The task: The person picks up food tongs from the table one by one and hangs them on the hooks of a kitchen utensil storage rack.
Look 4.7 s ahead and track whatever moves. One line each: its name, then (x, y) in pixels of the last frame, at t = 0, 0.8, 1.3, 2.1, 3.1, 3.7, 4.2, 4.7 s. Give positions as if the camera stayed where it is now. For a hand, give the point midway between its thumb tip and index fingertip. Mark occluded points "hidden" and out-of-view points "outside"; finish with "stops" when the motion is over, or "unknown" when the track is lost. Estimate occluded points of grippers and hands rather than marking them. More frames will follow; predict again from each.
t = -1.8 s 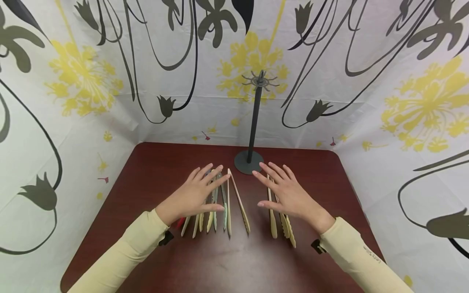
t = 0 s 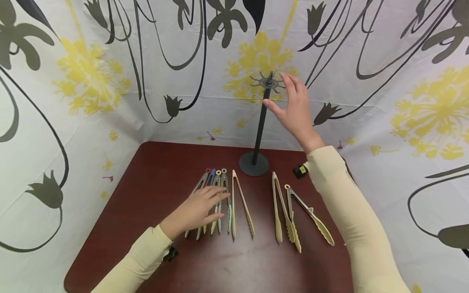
dark gray utensil rack: (262, 123) (262, 123) (262, 123) (261, 123) (262, 132) (263, 138) (265, 143) (266, 148)
left hand: (231, 205) (223, 209) (222, 209) (219, 208) (228, 205) (229, 205) (235, 195) (257, 166)
right hand: (276, 87) (268, 79) (274, 82) (266, 98) (267, 107) (268, 112) (270, 119) (270, 122)

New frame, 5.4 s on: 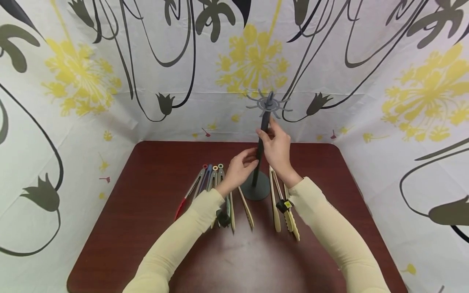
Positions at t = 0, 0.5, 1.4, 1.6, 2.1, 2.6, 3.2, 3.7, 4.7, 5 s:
red tongs: (192, 191) (192, 191) (192, 191) (191, 189) (189, 189) (184, 188) (189, 190) (192, 162) (231, 137) (235, 137)
left hand: (263, 153) (265, 150) (210, 177) (200, 183) (197, 189) (192, 186) (196, 187) (201, 155) (239, 137) (242, 139)
right hand: (266, 120) (277, 121) (267, 100) (267, 99) (270, 101) stops

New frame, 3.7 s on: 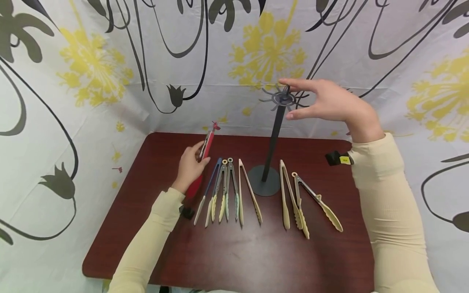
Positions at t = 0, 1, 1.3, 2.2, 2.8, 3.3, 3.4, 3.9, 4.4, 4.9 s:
red tongs: (203, 159) (246, 136) (250, 135) (260, 133) (262, 132) (263, 132) (264, 132) (264, 128) stops
left hand: (211, 149) (251, 132) (254, 134) (263, 134) (263, 132) (264, 131) (264, 131) (261, 131) (228, 153) (215, 178)

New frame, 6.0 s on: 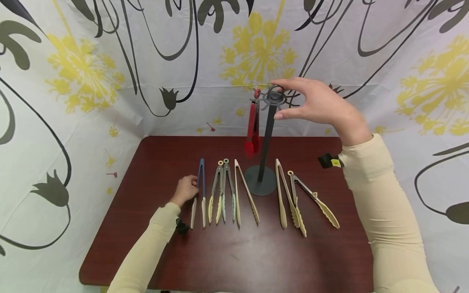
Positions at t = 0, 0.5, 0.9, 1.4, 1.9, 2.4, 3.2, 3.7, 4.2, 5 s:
blue tongs with white tips: (200, 192) (201, 191) (199, 190) (203, 166) (227, 131) (243, 124) (249, 130) (253, 129) stops
left hand: (201, 183) (206, 179) (205, 176) (209, 152) (234, 127) (246, 123) (253, 127) (257, 127) stops

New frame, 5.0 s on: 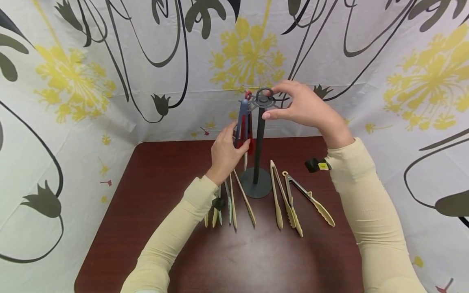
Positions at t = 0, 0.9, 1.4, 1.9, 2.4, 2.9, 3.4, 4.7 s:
steel tongs with pale yellow tips: (211, 214) (211, 214) (211, 214) (209, 196) (202, 197) (200, 196) (202, 183) (227, 142)
left hand: (248, 131) (224, 148) (214, 177) (215, 187) (209, 189) (207, 193) (209, 176) (235, 140)

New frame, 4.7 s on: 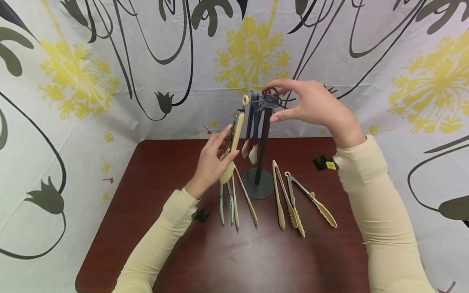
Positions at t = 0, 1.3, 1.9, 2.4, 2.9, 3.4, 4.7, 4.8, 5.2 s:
steel tongs with pale yellow tips: (234, 139) (247, 137) (249, 135) (249, 135) (248, 132) stops
left hand: (239, 138) (250, 138) (253, 137) (254, 137) (247, 138) (230, 155) (234, 181) stops
right hand: (271, 103) (272, 104) (273, 103) (283, 99) (284, 102) (284, 105) (282, 110) stops

